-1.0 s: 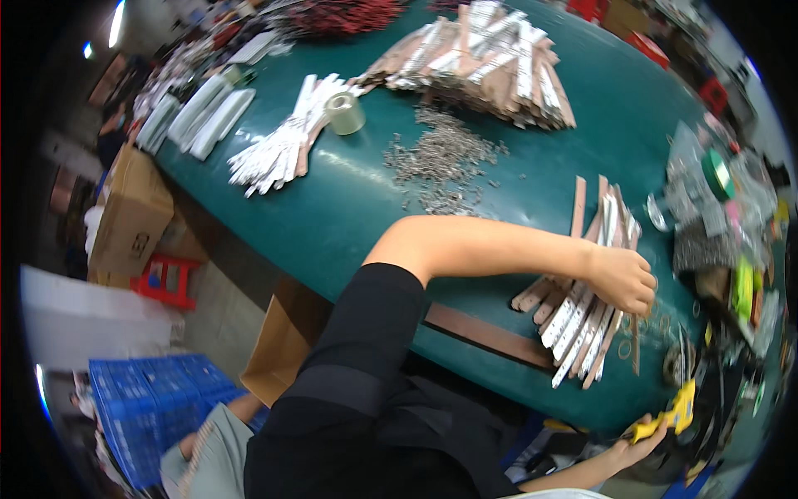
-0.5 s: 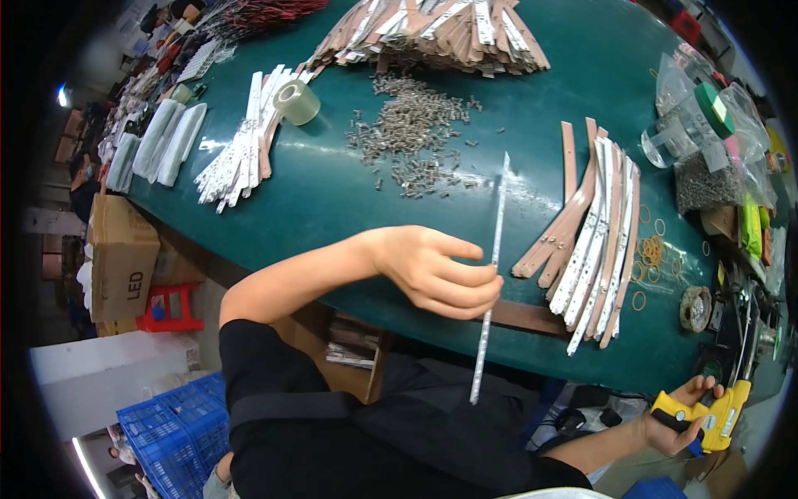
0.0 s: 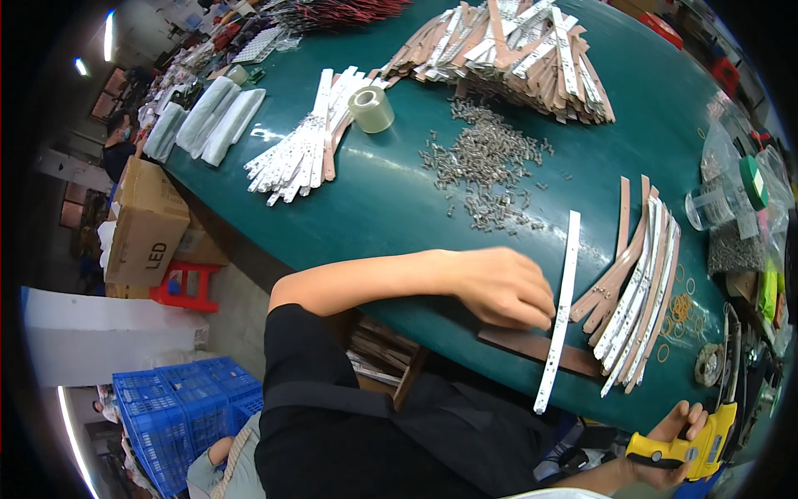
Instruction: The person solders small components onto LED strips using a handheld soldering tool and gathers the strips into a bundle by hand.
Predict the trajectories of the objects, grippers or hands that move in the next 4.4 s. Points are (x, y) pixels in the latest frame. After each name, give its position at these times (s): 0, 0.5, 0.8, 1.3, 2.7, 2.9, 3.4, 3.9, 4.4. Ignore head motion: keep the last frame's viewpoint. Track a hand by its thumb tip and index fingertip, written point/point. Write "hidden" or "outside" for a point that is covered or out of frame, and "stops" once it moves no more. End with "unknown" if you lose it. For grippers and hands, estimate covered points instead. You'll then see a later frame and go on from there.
yellow soldering gun: (708, 439) (701, 418) (697, 406) (675, 413) (643, 368) (632, 377) (638, 390) (659, 392) (640, 361)
white LED strip: (564, 312) (564, 312) (564, 312) (564, 312) (564, 312) (553, 297) (568, 312) stops
roll of clear tape: (370, 109) (358, 122) (329, 129) stops
bundle of white LED strips: (308, 137) (309, 136) (286, 143) (301, 139) stops
small metal component: hidden hidden hidden hidden (463, 226) (471, 233) (491, 251) (509, 267) (556, 300)
left hand: (529, 310)/(544, 308) (372, 131)/(355, 98) (343, 129)/(330, 97) (518, 241)/(524, 184) (463, 231)/(468, 222) (520, 292)/(536, 278) (533, 278)/(550, 266) (500, 271)/(506, 261) (552, 301)/(554, 291)
right hand: (686, 460)/(713, 414) (681, 443)/(699, 393) (681, 438)/(700, 377) (665, 452)/(678, 381) (634, 412)/(632, 342) (617, 418)/(619, 350) (623, 436)/(630, 363) (651, 442)/(653, 364) (635, 403)/(617, 341)

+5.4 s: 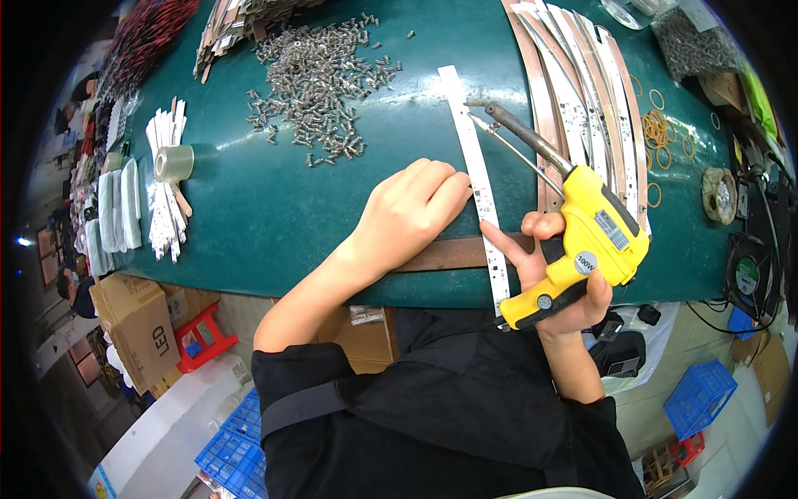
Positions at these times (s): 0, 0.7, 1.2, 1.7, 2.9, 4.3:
yellow soldering gun: (601, 228) (598, 297) (597, 300) (599, 298) (647, 221) (605, 320)
white LED strip: (481, 193) (482, 196) (482, 196) (482, 196) (481, 191) (212, 182)
left hand: (456, 193)/(462, 183) (457, 193)/(457, 185) (458, 195)/(458, 187) (458, 195)/(458, 187) (496, 309)/(520, 306) (465, 197)/(485, 171)
right hand: (602, 284)/(562, 195) (573, 339)/(574, 269) (571, 335)/(577, 270) (569, 342)/(586, 264) (633, 234)/(680, 192) (544, 332)/(638, 265)

